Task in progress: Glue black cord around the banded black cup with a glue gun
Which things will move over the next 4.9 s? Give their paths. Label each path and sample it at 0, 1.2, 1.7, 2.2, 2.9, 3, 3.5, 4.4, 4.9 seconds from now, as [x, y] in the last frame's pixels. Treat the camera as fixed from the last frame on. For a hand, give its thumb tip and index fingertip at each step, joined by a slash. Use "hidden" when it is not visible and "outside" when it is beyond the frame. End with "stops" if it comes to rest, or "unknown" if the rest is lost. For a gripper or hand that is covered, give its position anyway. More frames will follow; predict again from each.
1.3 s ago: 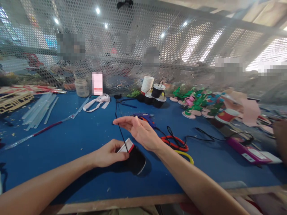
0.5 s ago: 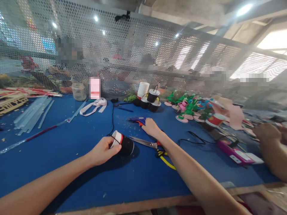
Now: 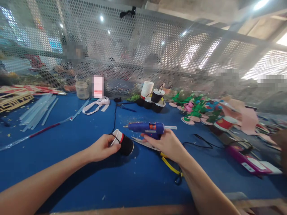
blue glue gun: [147, 128] [147, 137] [148, 137] [148, 132] [148, 138] [146, 139] [146, 131] [145, 140] [145, 131]
right hand: [144, 135]/[144, 132] [145, 144]/[150, 150] [146, 144]/[149, 148] [145, 141]/[156, 151] [146, 146]/[153, 154] [146, 147]/[152, 154] [144, 139]/[153, 148] [143, 147]/[153, 155] [143, 137]/[152, 145]

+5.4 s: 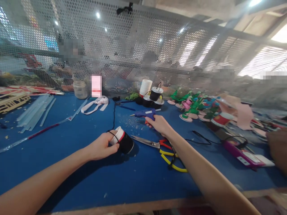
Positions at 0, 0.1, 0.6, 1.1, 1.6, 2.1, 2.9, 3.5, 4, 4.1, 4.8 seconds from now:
black paper cup with red and white band: [123, 141] [123, 141] [124, 148] [123, 143] [127, 145] [129, 145] [122, 146] [124, 148] [126, 150] [127, 151] [125, 150]
black cord: [114, 119] [113, 119] [112, 119] [113, 122] [121, 121] [123, 119] [119, 122] [121, 121] [119, 121] [119, 120] [106, 120]
blue glue gun: [146, 114] [143, 117] [144, 121] stops
left hand: [118, 145]/[116, 148] [118, 145]/[117, 147] [117, 147]/[113, 150] [119, 145]/[120, 144] [122, 149]/[123, 146] [123, 152]/[123, 152] [127, 149]/[125, 149] [125, 150]/[124, 151] [123, 149]/[120, 153] [124, 151]/[121, 154] [123, 150]/[118, 153]
right hand: [145, 118]/[147, 124] [143, 118]/[146, 124] [107, 137]/[116, 137] [117, 128]/[118, 130] [130, 128]/[132, 131] [131, 130]/[133, 135] [126, 139]/[126, 142] [128, 138]/[128, 140] [126, 137]/[126, 138] [124, 133]/[124, 134] [127, 110]/[128, 114]

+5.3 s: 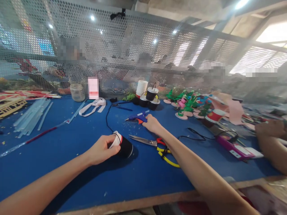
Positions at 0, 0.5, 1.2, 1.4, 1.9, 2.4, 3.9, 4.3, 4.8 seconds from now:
blue glue gun: [139, 118] [143, 125] [141, 136] [141, 138] [140, 139] [143, 136] [142, 139] [143, 133] [141, 127]
left hand: [119, 147]/[116, 151] [118, 142]/[119, 146] [118, 141]/[116, 145] [118, 140]/[117, 144] [118, 141]/[117, 144] [117, 144]/[116, 145] stops
right hand: [143, 123]/[144, 120] [141, 136]/[139, 134] [139, 143]/[143, 149] [140, 144]/[142, 148] [139, 145]/[141, 150] [140, 143]/[147, 149] [139, 146]/[145, 153] [141, 141]/[148, 151] [139, 135]/[144, 140]

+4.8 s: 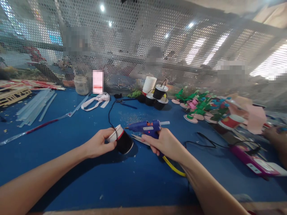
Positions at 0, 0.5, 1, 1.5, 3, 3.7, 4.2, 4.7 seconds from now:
black paper cup with red and white band: [122, 140] [122, 140] [124, 144] [123, 141] [127, 146] [128, 140] stops
black cord: [109, 116] [107, 116] [106, 117] [112, 120] [120, 118] stops
blue glue gun: [145, 127] [141, 116] [143, 120] stops
left hand: [116, 143]/[115, 144] [115, 145]/[114, 149] [117, 147]/[113, 150] [120, 142]/[120, 143] [124, 153]/[122, 153] [114, 123]/[114, 124] [111, 121]/[109, 126] [112, 121]/[110, 127]
right hand: [142, 135]/[147, 141] [141, 117]/[143, 123] [104, 125]/[117, 129] [124, 121]/[123, 124] [130, 129]/[132, 135] [135, 127]/[136, 132] [132, 128]/[133, 133] [133, 128]/[134, 132]

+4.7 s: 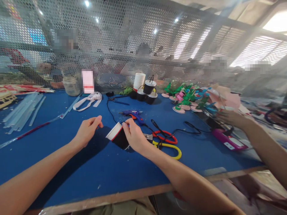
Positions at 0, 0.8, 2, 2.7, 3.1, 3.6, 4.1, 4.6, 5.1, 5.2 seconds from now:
black paper cup with red and white band: [119, 136] [119, 135] [108, 125] [106, 126] [104, 121] [108, 117] [109, 122] stops
black cord: [111, 114] [110, 113] [104, 104] stops
scissors with red and yellow handles: [155, 139] [155, 139] [155, 138] [153, 142] [152, 126] [145, 117] [136, 126] [135, 129] stops
left hand: [104, 118]/[103, 125] [121, 138]/[121, 135] [109, 119]/[112, 120] [108, 118]/[109, 124] [106, 116]/[108, 121] [108, 116]/[111, 116] [108, 118]/[112, 121] [110, 121]/[113, 122] stops
right hand: [124, 123]/[125, 127] [123, 124]/[123, 127] [168, 143]/[165, 141] [170, 153]/[168, 148] [171, 148]/[155, 131] [133, 130]/[138, 110] [130, 139]/[135, 124] [129, 139]/[134, 127] [127, 139]/[133, 130] [127, 139]/[132, 130]

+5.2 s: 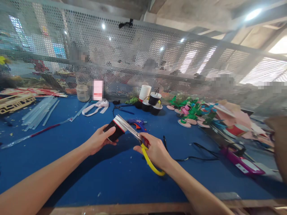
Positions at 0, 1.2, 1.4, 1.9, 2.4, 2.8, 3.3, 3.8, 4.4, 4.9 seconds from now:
left hand: [117, 127]/[119, 127] [121, 133]/[118, 128] [121, 132]/[117, 128] [113, 123]/[121, 132] [117, 130]/[119, 130] stops

